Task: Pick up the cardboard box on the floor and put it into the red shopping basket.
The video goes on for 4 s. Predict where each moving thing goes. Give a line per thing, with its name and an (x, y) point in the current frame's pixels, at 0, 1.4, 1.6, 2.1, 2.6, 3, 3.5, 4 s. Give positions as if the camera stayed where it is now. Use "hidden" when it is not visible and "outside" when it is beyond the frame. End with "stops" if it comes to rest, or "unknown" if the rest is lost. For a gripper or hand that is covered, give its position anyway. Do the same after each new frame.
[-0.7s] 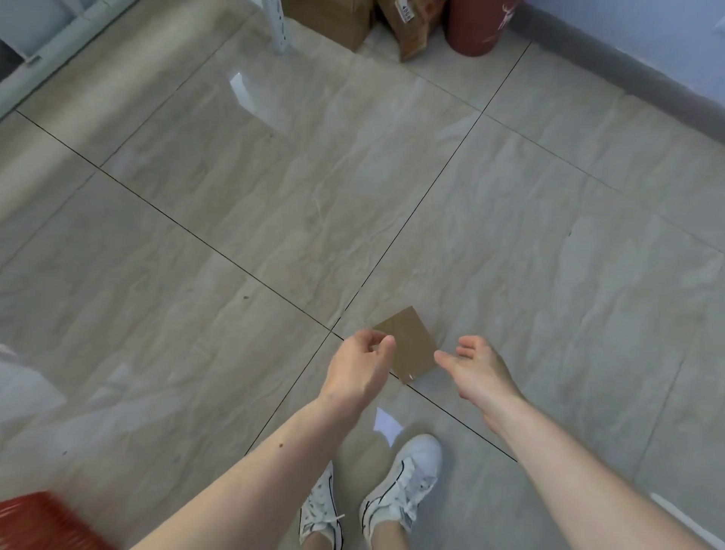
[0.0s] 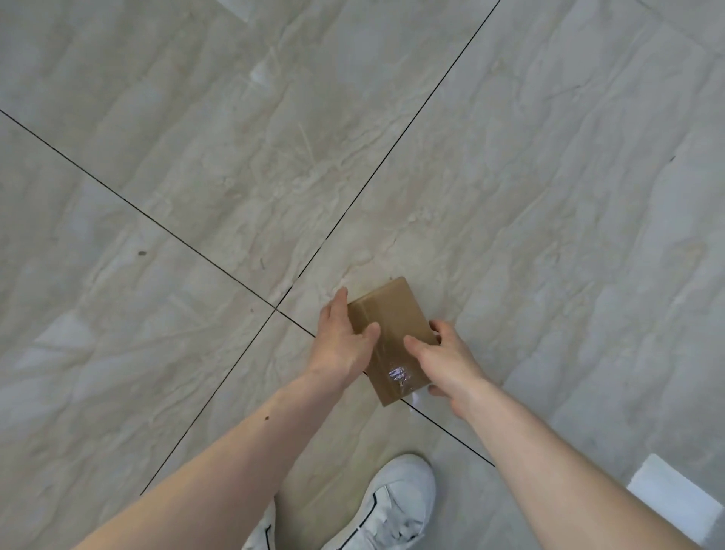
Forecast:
small brown taped cardboard box: (393, 339) hidden hidden hidden hidden outside outside outside

